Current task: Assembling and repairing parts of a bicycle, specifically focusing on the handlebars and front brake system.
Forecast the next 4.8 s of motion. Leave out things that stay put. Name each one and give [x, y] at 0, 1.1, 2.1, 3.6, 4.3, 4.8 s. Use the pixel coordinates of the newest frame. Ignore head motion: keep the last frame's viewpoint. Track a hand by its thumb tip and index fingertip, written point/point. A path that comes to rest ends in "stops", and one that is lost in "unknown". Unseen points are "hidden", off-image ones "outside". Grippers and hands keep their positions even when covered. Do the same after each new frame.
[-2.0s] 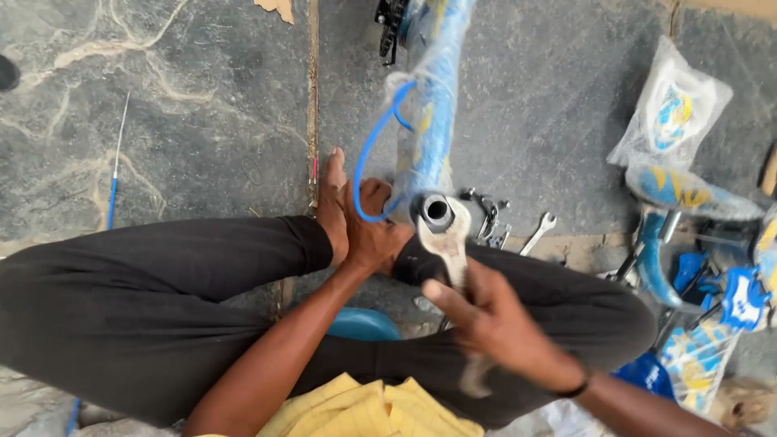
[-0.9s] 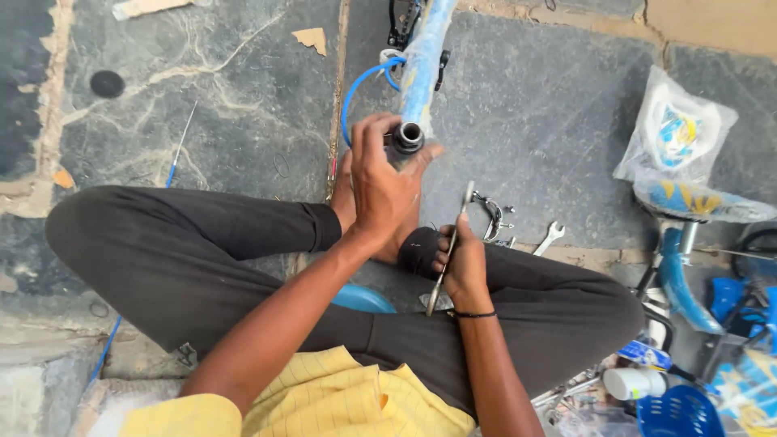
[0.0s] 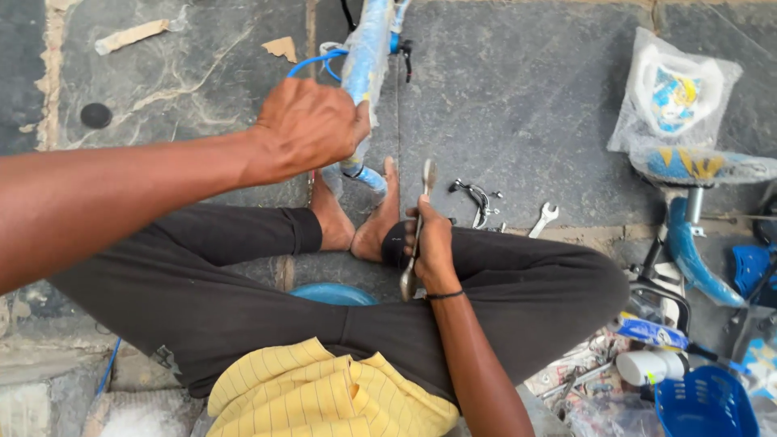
large double open-ended wrench: [418, 231] [373, 243] [429, 187] [393, 201] [388, 274] [389, 272]
black headset nut: hidden [356, 114] [384, 128] [373, 135] hidden hidden
left hand: [371, 115]/[327, 135] [375, 128]/[339, 86] [378, 144]/[364, 99] [360, 249]/[359, 251] [393, 124]/[379, 95] [395, 136]/[363, 106]
right hand: [426, 199]/[411, 213] [387, 220]/[373, 219] [422, 207]/[442, 205] [391, 183]/[387, 208] [392, 250]/[379, 252] [394, 246]/[383, 247]

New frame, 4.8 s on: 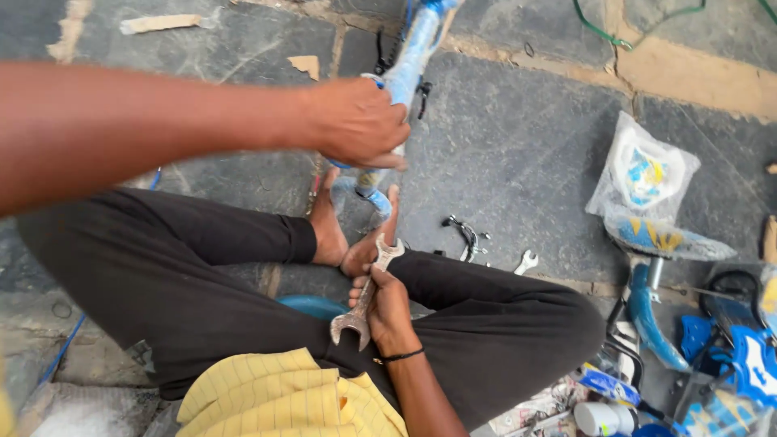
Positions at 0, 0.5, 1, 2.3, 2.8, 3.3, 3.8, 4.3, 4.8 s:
left hand: [400, 159]/[375, 127] [400, 144]/[358, 124] [399, 150]/[350, 148] [377, 158]/[378, 127] [400, 144]/[366, 115] [400, 138]/[358, 122] [401, 136]/[355, 130] [408, 139]/[362, 126] [404, 149]/[370, 115]

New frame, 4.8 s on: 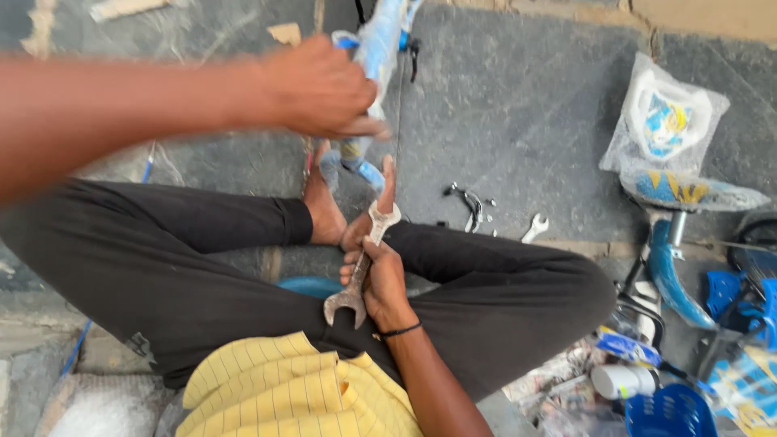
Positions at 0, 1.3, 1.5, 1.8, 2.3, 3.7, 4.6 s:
left hand: [382, 124]/[344, 89] [375, 127]/[336, 115] [373, 111]/[339, 85] [373, 119]/[339, 112] [376, 114]/[331, 110] [389, 98]/[340, 95] [380, 106]/[335, 99]

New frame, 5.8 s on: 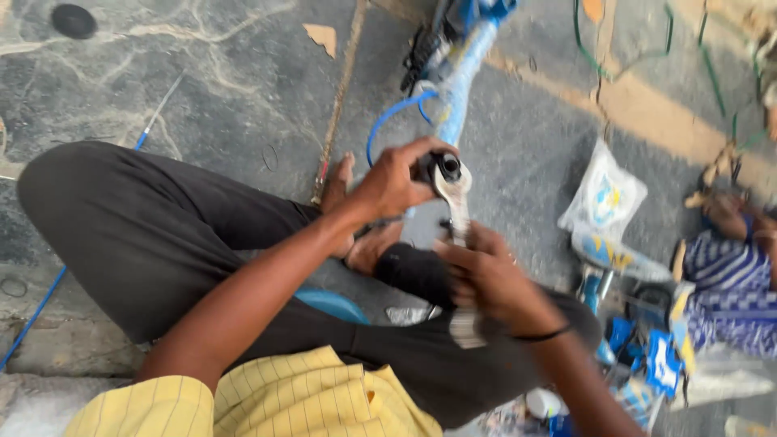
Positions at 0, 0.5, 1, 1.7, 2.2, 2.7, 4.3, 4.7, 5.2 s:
large double open-ended wrench: [460, 249] [376, 125] [445, 258] [487, 181] [441, 250] [416, 263] [455, 195] stops
black headset nut: [447, 166] [451, 186] [465, 191] [453, 167] [444, 169] [443, 178] hidden hidden hidden
left hand: [453, 193]/[456, 156] [340, 109]/[379, 95] [443, 350]/[446, 343] [458, 189]/[459, 132] [467, 185]/[440, 160] [462, 184]/[441, 149] unknown
right hand: [440, 248]/[443, 243] [413, 143]/[405, 137] [473, 246]/[439, 255] [497, 185]/[496, 180] [451, 227]/[440, 235] [426, 243]/[411, 251] [477, 387]/[471, 385] [479, 377]/[483, 379] [500, 379]/[496, 380]

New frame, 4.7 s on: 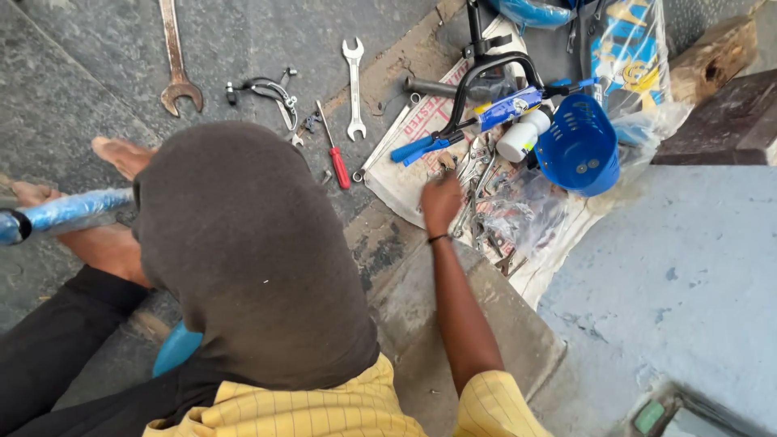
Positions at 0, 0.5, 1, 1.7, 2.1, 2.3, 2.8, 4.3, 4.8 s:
silver slip-joint pliers: hidden hidden [434, 137] outside outside outside outside [284, 24] [4, 229]
right hand: [436, 181]/[444, 177] [470, 153]/[467, 156] [356, 358]/[350, 293] [70, 360]/[12, 334] outside [71, 336]/[42, 320] outside [293, 44]/[294, 42] outside

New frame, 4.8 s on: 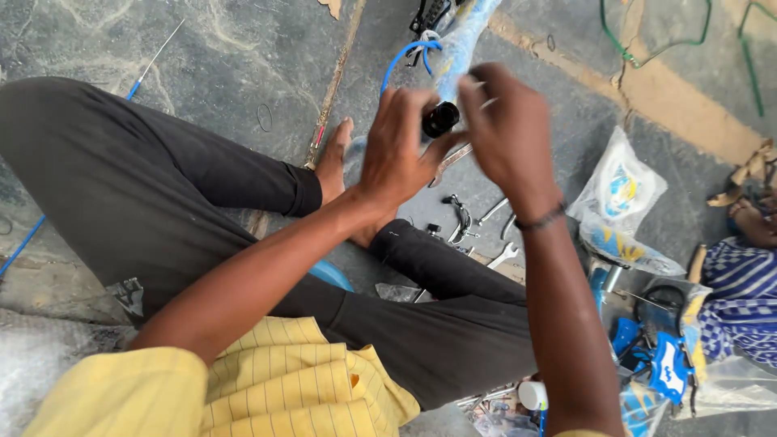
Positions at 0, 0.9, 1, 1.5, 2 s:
black headset nut: [441, 118] [447, 109] [458, 111] stops
left hand: [462, 137]/[435, 99] [413, 169]/[408, 136] stops
right hand: [463, 85]/[473, 78] [455, 116]/[435, 106] [438, 117]/[458, 89] [444, 128]/[446, 99] [458, 118]/[445, 109]

